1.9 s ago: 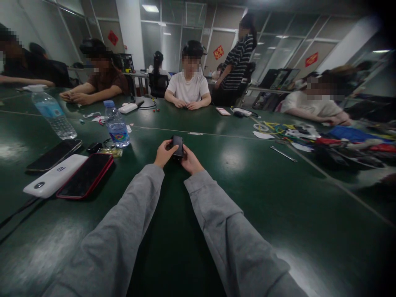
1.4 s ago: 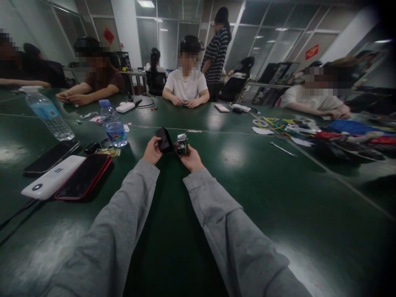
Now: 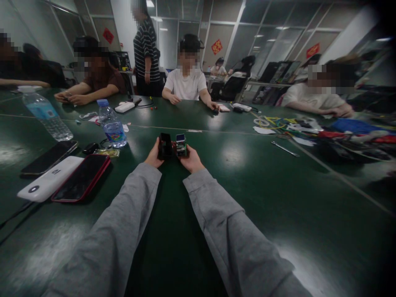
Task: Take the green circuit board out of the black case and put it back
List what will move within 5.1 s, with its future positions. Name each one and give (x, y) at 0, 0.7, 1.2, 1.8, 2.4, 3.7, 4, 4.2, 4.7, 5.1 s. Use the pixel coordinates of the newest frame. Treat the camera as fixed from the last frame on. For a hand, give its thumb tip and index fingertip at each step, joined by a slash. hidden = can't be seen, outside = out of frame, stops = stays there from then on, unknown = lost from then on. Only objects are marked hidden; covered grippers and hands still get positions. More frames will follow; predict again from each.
green circuit board: (181, 146) (181, 146) (180, 146) (179, 145) hidden (163, 140) (169, 142) (170, 142) (166, 142) (166, 144)
left hand: (160, 136)/(169, 140) (164, 139)/(170, 142) (167, 139)/(166, 140) (166, 139)/(164, 140) (168, 139)/(166, 139) (157, 137)/(167, 139) unknown

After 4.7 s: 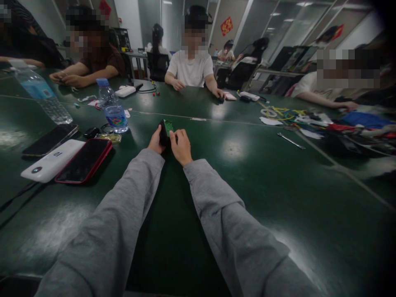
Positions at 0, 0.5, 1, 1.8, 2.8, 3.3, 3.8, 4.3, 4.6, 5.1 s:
black plastic case: (164, 134) (167, 134) (168, 134) (174, 132) (185, 131) (181, 130) (180, 130) (178, 130) (171, 129) (164, 130)
green circuit board: (169, 129) (169, 131) (169, 131) hidden hidden hidden hidden (187, 133) (190, 132) (191, 132)
left hand: (162, 124)/(170, 127) (164, 123)/(172, 125) (172, 130)/(172, 127) (170, 126)/(171, 122) (183, 133)/(179, 125) (182, 131)/(177, 126) (180, 134)/(177, 125) (177, 130)/(173, 124) (167, 128)/(167, 125) (158, 124)/(166, 124)
right hand: (171, 132)/(172, 139) (184, 128)/(178, 136) (183, 127)/(177, 136) (176, 130)/(176, 126) (190, 130)/(187, 129) (186, 130)/(186, 125) (187, 129)/(185, 128) (188, 128)/(187, 126) (195, 132)/(190, 129) (195, 132)/(188, 127)

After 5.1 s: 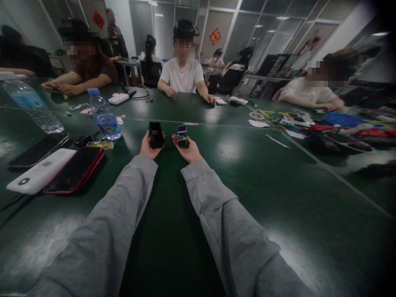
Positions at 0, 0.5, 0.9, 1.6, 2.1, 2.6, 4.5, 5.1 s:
black plastic case: (156, 135) (162, 136) (165, 136) (155, 140) (160, 140) (160, 141) (161, 141) (171, 141)
left hand: (150, 130)/(158, 130) (159, 130)/(164, 131) (161, 132)/(162, 131) (142, 131)/(157, 132) (148, 130)/(162, 134) (148, 128)/(162, 133) (152, 129)/(164, 132) (170, 137)/(162, 129)
right hand: (186, 137)/(180, 132) (186, 137)/(179, 132) (185, 136)/(178, 132) (185, 136)/(178, 132) (185, 136)/(178, 132) (185, 135)/(177, 132) (182, 134)/(175, 135) (178, 134)/(174, 135)

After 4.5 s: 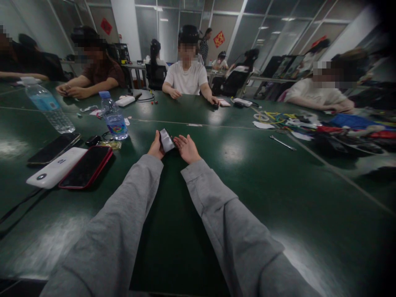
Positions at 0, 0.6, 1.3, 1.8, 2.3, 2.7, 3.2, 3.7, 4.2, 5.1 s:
black plastic case: (166, 141) (176, 141) (176, 138) (177, 136) (176, 134) (158, 133) (155, 133) (159, 132) (178, 134) (174, 133)
left hand: (158, 130)/(169, 133) (175, 138)/(167, 129) (185, 148)/(175, 130) (184, 147)/(177, 128) (182, 144)/(175, 125) (153, 131)/(155, 130) (147, 132)/(155, 132) (157, 130)/(155, 128) (181, 140)/(176, 128) (177, 137)/(171, 128)

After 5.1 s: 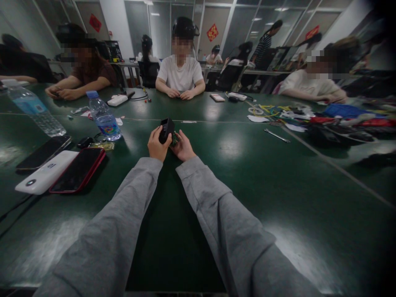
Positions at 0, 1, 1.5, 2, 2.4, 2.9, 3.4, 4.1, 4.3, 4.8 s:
black plastic case: (166, 131) (164, 132) (168, 132) (167, 132) (171, 134) (171, 136) (157, 136) (153, 134) (155, 134) (159, 135)
green circuit board: (174, 139) (173, 135) (175, 137) hidden hidden hidden (159, 134) (153, 132) (155, 132) (159, 133)
left hand: (170, 135)/(164, 126) (163, 132)/(158, 125) (171, 135)/(166, 126) (173, 136)/(169, 127) (179, 141)/(172, 128) (171, 137)/(167, 129) (154, 129)/(158, 129) (154, 130)/(157, 130) (157, 134)/(159, 132) (161, 135)/(163, 133)
right hand: (179, 131)/(175, 132) (179, 131)/(175, 132) (179, 130)/(175, 133) (177, 131)/(173, 133) (182, 130)/(177, 133) (180, 129)/(175, 130) (177, 128)/(167, 128) (179, 129)/(171, 129) stops

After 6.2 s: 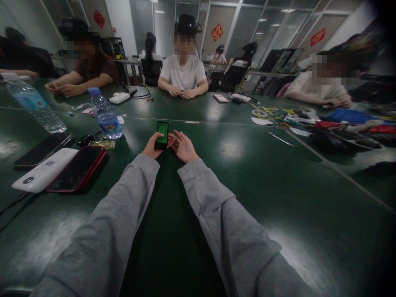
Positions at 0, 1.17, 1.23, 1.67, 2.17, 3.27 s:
black plastic case: (161, 135) (164, 135) (164, 135) (171, 135) (172, 132) (174, 132)

